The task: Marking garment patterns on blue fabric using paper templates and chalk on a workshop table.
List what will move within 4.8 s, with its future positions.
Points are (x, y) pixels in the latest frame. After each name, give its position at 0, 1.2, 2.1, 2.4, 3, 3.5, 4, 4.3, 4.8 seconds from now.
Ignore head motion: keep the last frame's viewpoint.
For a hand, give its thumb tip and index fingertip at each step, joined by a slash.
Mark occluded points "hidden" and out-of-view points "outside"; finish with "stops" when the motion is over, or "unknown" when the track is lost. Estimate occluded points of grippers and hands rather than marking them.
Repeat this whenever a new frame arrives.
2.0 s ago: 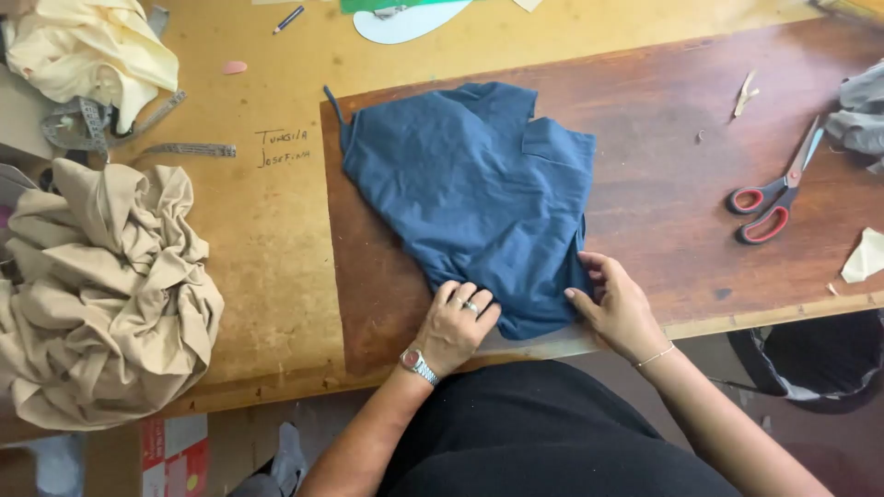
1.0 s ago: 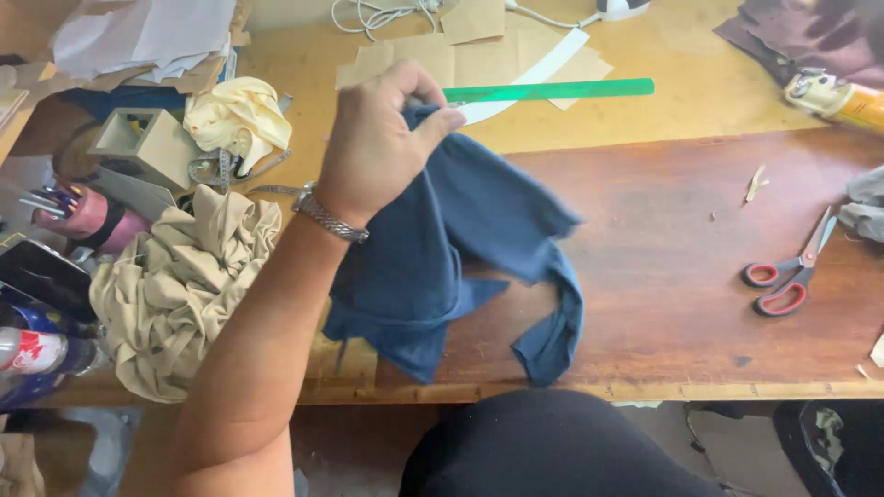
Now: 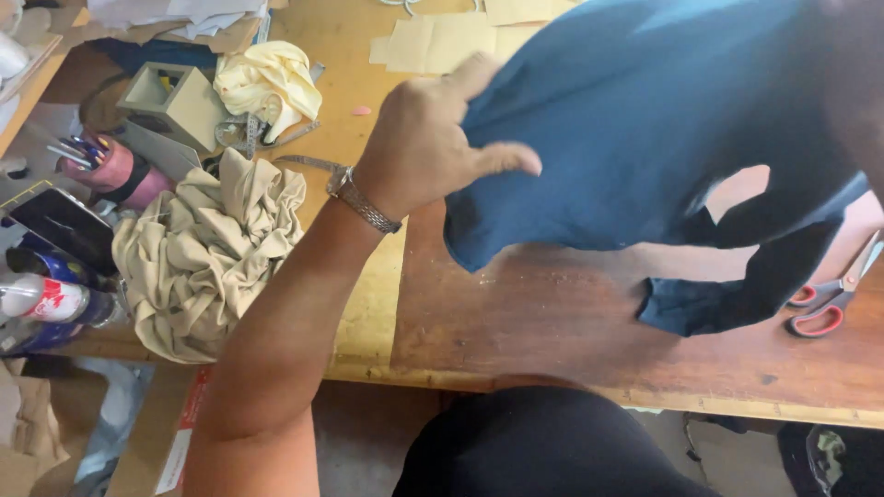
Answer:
blue fabric piece: (663, 145) (603, 218) (594, 228) (601, 221) (600, 229) (567, 237) (586, 138) (568, 219) (546, 229)
left hand: (542, 172)/(506, 83) (535, 245)/(512, 216) (528, 242)/(523, 237) (552, 277)/(541, 264) (532, 250)/(538, 247) (527, 309)/(535, 282) (388, 190)/(406, 133) (447, 313)/(458, 321) (426, 344)/(437, 337)
right hand: (743, 59)/(756, 41) (554, 219)/(540, 215) (559, 242)/(558, 236) (579, 239)/(575, 230) (552, 249)/(556, 239) (512, 306)/(513, 280) (770, 90)/(769, 67) (671, 320)/(663, 307) (546, 359)/(542, 347)

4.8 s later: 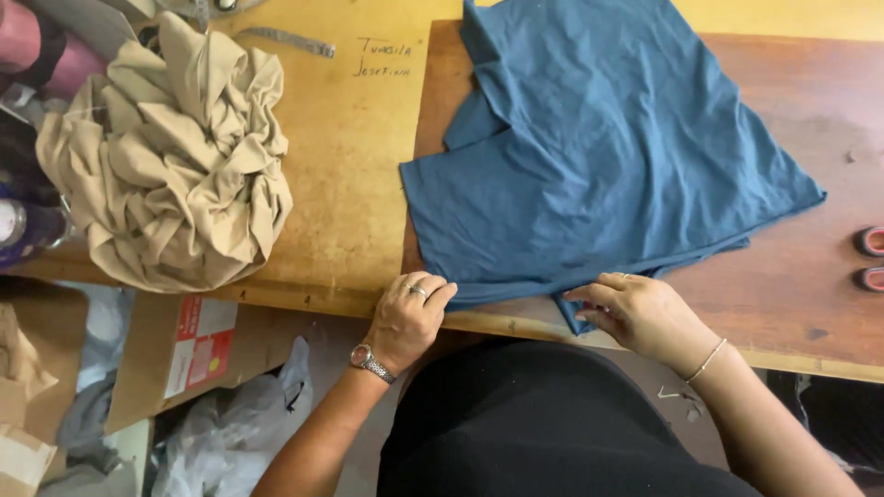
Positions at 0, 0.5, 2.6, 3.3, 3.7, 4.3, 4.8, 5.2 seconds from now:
blue fabric piece: (601, 159) (599, 152) (676, 77) (591, 61) (609, 67) (580, 166) (594, 170) (602, 174)
left hand: (441, 293)/(454, 285) (509, 348)/(505, 337) outside (500, 154)/(479, 151) (506, 128)/(508, 127) (384, 218)/(377, 204) (497, 263)/(483, 200) (498, 268)/(484, 200)
right hand: (579, 315)/(575, 301) (500, 325)/(479, 296) unknown

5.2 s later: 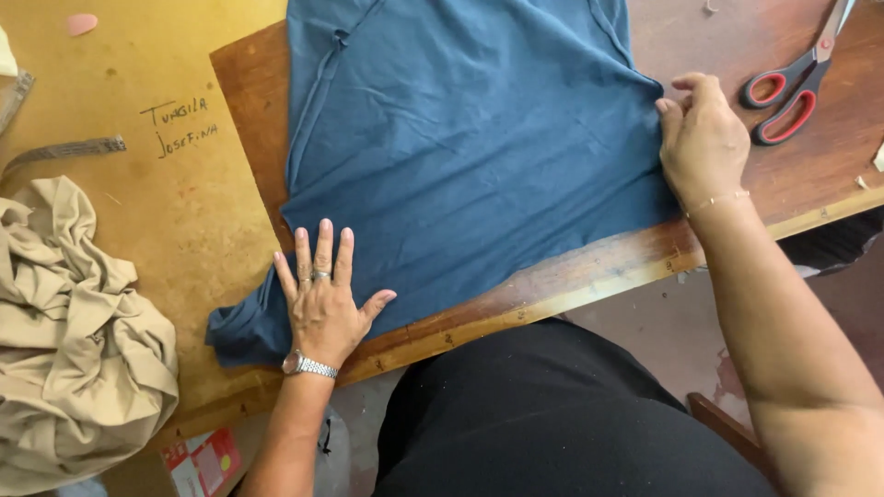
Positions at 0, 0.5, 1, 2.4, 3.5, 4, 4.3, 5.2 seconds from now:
blue fabric piece: (463, 138) (472, 159) (459, 161) (457, 143) (468, 129) (474, 119) (481, 133) (481, 133)
left hand: (393, 296)/(346, 235) (402, 323)/(361, 268) (410, 294)/(386, 256) (402, 150)/(371, 94) (655, 236)/(654, 220) (651, 248)/(673, 188) (645, 182)/(656, 169) (499, 102)/(495, 59)
right hand: (664, 108)/(679, 94) (684, 184)/(728, 174) (626, 129)/(623, 119) (491, 122)/(479, 59) (673, 195)/(681, 157) (703, 211)/(754, 149) (657, 204)/(666, 159) (557, 118)/(586, 47)

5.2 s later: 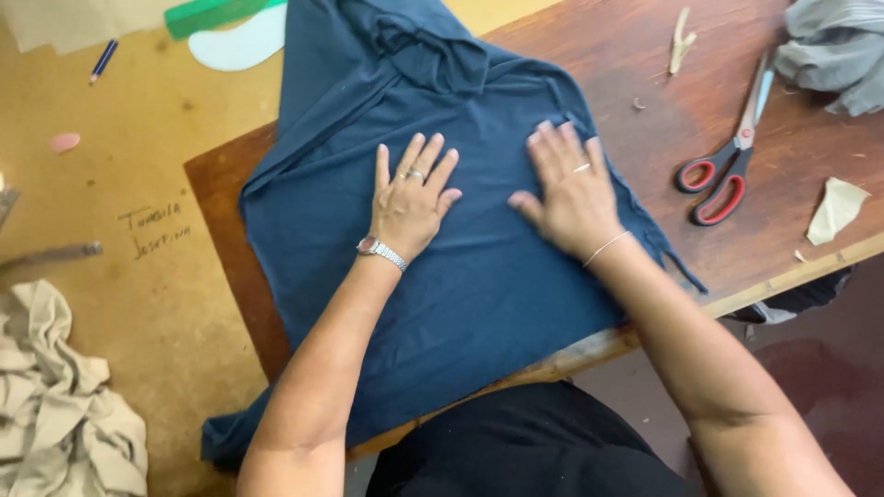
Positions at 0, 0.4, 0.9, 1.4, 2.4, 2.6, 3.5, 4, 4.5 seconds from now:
blue fabric piece: (442, 228) (442, 228) (411, 259) (422, 252) (454, 200) stops
left hand: (457, 194)/(451, 156) (370, 299)/(341, 264) (217, 465)/(208, 448) (176, 485)/(172, 476) (375, 331)/(348, 310) (355, 240)/(311, 207) (286, 453)/(244, 424) (395, 399)/(343, 349) (384, 401)/(325, 341)
right hand: (513, 205)/(534, 143) (532, 266)/(551, 201) (558, 309)/(572, 246) (559, 309)/(574, 246) (525, 267)/(537, 197) (478, 186)/(492, 125) (567, 311)/(581, 238) (272, 277)/(248, 231) (363, 350)/(346, 284)

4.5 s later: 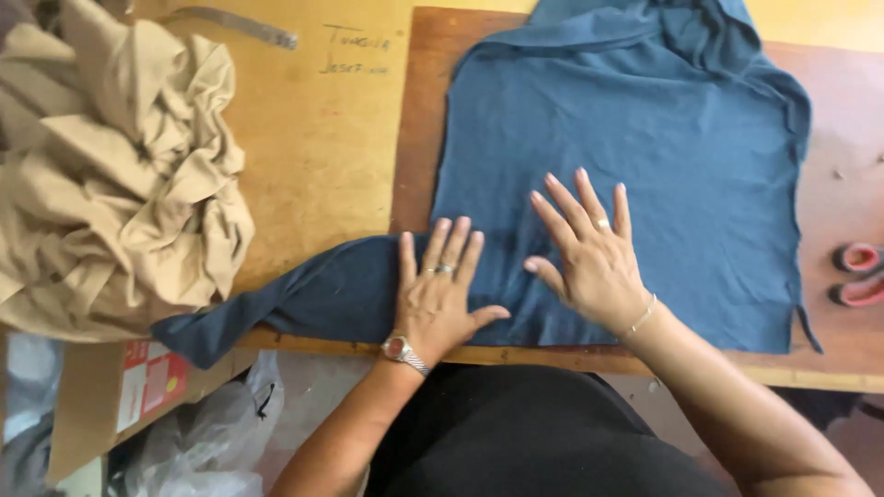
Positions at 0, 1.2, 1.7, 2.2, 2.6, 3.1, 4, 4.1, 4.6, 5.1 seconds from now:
left hand: (509, 317)/(478, 236) (577, 162)/(566, 102) (552, 122)/(531, 68) (601, 111)/(594, 74) (585, 137)/(581, 91) (583, 138)/(580, 92) (586, 144)/(584, 98) (584, 147)/(584, 99) (582, 143)/(581, 96) (590, 129)/(587, 89)
right hand: (527, 259)/(541, 191) (603, 154)/(629, 97) (713, 72)/(727, 60) outside outside outside outside outside outside outside

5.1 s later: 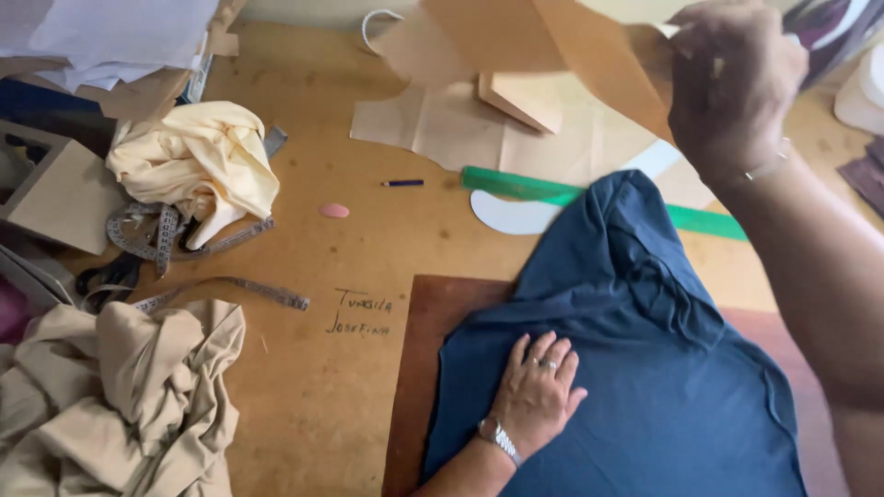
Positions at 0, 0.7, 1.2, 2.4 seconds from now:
wide creased brown paper template: (552, 41) outside (724, 496) (612, 434)
left hand: (585, 395)/(577, 358) (486, 444)/(508, 414) outside/(522, 478) (528, 386)/(519, 386)
right hand: (688, 37)/(692, 51) outside (791, 452)/(793, 428) (846, 448)/(844, 419)

